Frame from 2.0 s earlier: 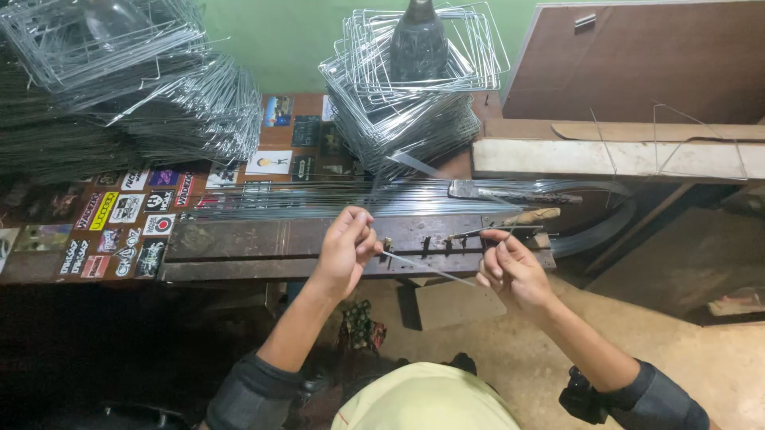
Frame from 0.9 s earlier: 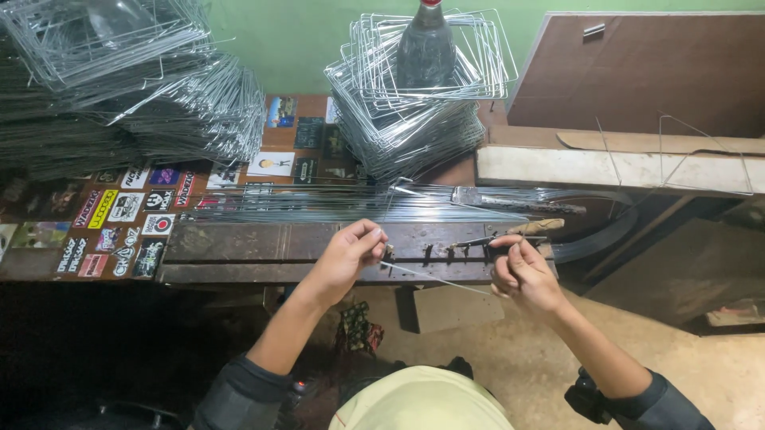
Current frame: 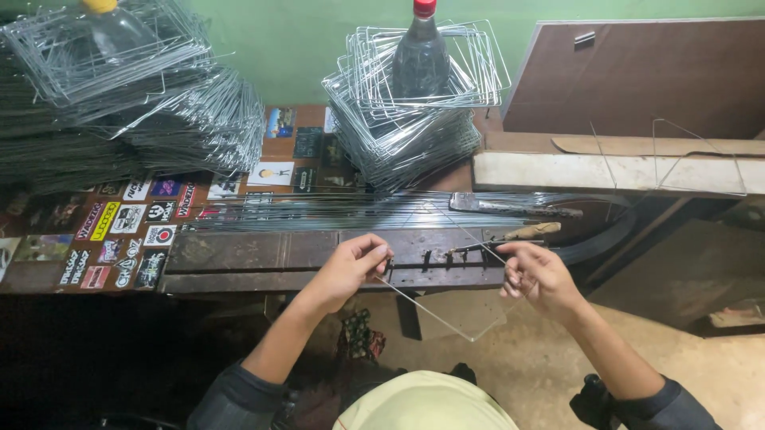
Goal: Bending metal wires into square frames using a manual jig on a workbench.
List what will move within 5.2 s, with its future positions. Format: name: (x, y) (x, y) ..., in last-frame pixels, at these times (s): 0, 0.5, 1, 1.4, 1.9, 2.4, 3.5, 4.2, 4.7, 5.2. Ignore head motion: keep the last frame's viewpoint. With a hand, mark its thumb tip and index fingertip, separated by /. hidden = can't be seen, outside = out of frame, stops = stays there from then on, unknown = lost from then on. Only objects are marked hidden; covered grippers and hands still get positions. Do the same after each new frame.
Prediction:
rectangular wire frame: (428, 311) (429, 300) (426, 274) (426, 249) (447, 142) (454, 38) (452, 89) hidden hidden hidden
left hand: (384, 249)/(390, 256) (386, 234)/(394, 233) (369, 221)/(375, 219) (362, 211)/(370, 203) (393, 151)/(362, 77) (399, 43)/outside (382, 164)/(376, 155) (392, 213)/(383, 201) (390, 215)/(383, 208) (378, 214)/(370, 203)
right hand: (522, 254)/(501, 251) (512, 258)/(493, 255) (520, 245)/(502, 230) (508, 241)/(502, 212) (543, 127)/(538, 89) (525, 29)/outside (497, 190)/(487, 174) (493, 215)/(494, 214) stops

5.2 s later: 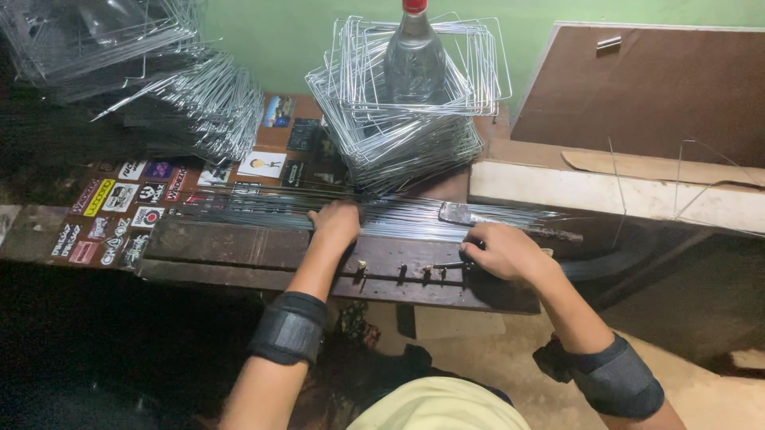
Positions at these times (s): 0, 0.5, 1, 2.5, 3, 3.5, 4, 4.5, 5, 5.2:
long metal wire: hidden hidden hidden (410, 235) (441, 264) (493, 274) (532, 293) (541, 287) (531, 289) (528, 286)
left hand: (353, 224)/(348, 211) (351, 223)/(349, 213) (350, 221)/(349, 216) (377, 237)/(381, 232) (394, 268)/(407, 261) (357, 270)/(363, 262) (417, 286)/(425, 278) (412, 280)/(419, 274) (428, 302)/(415, 277) (430, 308)/(415, 273)
right hand: (465, 247)/(470, 243) (465, 251)/(469, 246) (465, 254)/(470, 249) (467, 251)/(468, 243) (478, 276)/(473, 259) (567, 290)/(559, 279) (526, 301)/(523, 288) (540, 285)/(547, 282) (532, 289)/(537, 279) (531, 291)/(537, 280)

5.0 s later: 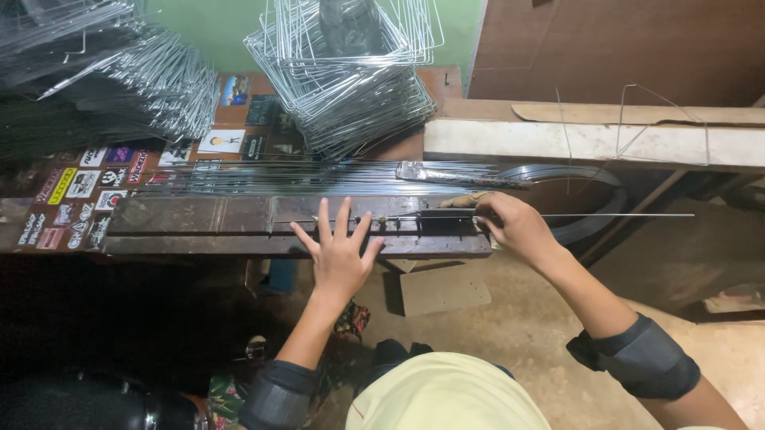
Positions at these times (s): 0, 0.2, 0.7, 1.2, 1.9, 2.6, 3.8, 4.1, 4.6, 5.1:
wooden-handled bending tool: (460, 202) (460, 202) (460, 202) (460, 202) (459, 206) (485, 203) (504, 200) (520, 196) (525, 193) (513, 183)
left hand: (381, 240)/(368, 218) (385, 247)/(368, 215) (386, 252)/(367, 215) (386, 253)/(371, 217) (388, 257)/(369, 218) (387, 259)/(368, 219) (388, 261)/(371, 222) (388, 258)/(370, 221) stops
right hand: (479, 219)/(481, 208) (477, 220)/(481, 208) (497, 219)/(495, 210) (498, 220)/(496, 214) (482, 211)/(466, 192) (518, 213)/(505, 193) (508, 208)/(513, 194) (528, 207)/(532, 194) (527, 203)/(538, 188) (520, 179)/(523, 175)

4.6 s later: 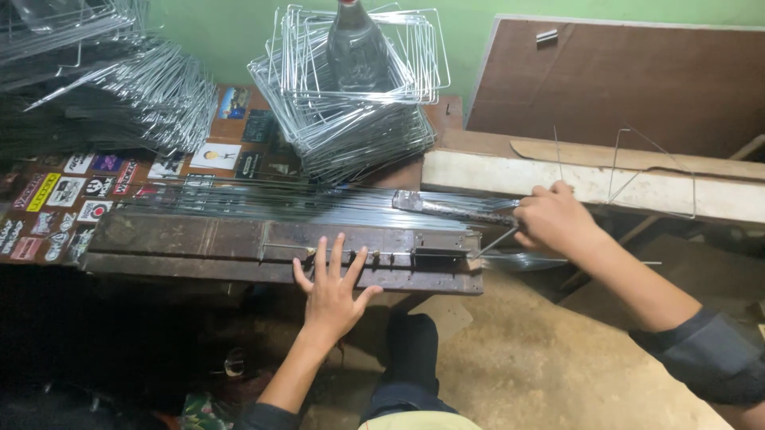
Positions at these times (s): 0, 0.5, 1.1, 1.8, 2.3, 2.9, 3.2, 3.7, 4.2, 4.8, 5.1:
wooden-handled bending tool: (519, 227) (507, 215) (499, 215) (504, 219) (507, 218) (509, 217) (504, 212) (487, 197) (484, 195) (482, 198) (486, 201)
right hand: (521, 238)/(532, 224) (514, 213)/(517, 210) (506, 212)/(514, 211) (515, 216)/(518, 215) (519, 214)/(523, 213) (519, 214)/(523, 213) (515, 202)/(521, 205) (490, 187)/(495, 190) (488, 188)/(492, 191) (493, 201)/(489, 195) (497, 206)/(490, 198)

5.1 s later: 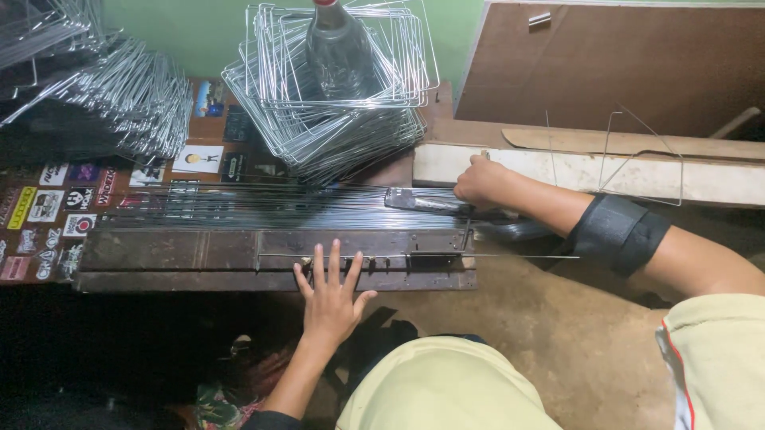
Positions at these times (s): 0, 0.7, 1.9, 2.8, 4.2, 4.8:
wooden-handled bending tool: (473, 203) (479, 210) (504, 238) (510, 260) (498, 266) (476, 294)
left hand: (376, 294)/(359, 254) (374, 294)/(359, 254) (364, 293)/(355, 252) (359, 287)/(352, 249) (357, 295)/(349, 258) (351, 288)/(347, 251)
right hand: (484, 208)/(477, 199) (494, 210)/(488, 203) (512, 243)/(521, 237) (515, 278)/(524, 282) (488, 275)/(499, 276) (455, 296)/(456, 307)

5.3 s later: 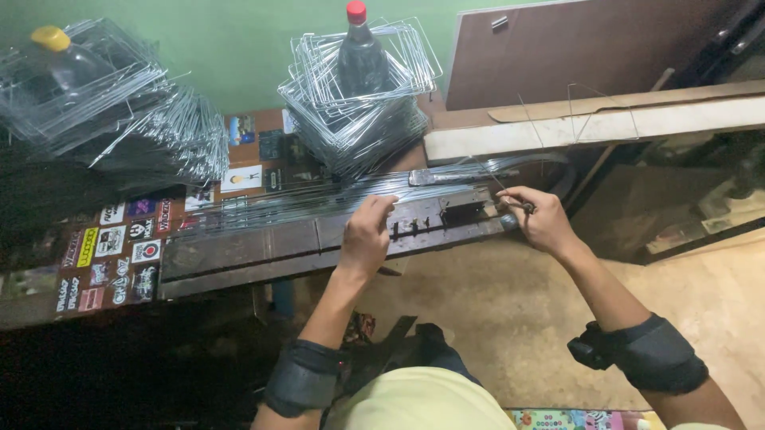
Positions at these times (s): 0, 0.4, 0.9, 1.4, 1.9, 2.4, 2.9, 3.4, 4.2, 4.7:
long metal wire: (460, 197) (430, 214) (444, 209) stops
wooden-handled bending tool: (516, 201) (511, 200) (513, 204) (504, 206) (504, 204) (505, 203) (509, 206) (541, 183) (514, 174) (501, 171)
left hand: (382, 216)/(395, 197) (408, 269)/(408, 249) (412, 249)/(410, 238) (422, 244)/(420, 218) (428, 244)/(422, 220) (431, 244)/(423, 219) (432, 246)/(422, 220) (430, 245)/(424, 220) stops
right hand: (505, 201)/(501, 195) (512, 198)/(507, 195) (508, 204)/(513, 202) (504, 210)/(499, 205) (506, 209)/(501, 204) (502, 205)/(501, 194) (508, 212)/(500, 195) (547, 182)/(545, 180) (521, 165)/(526, 169) (504, 162)/(510, 164)

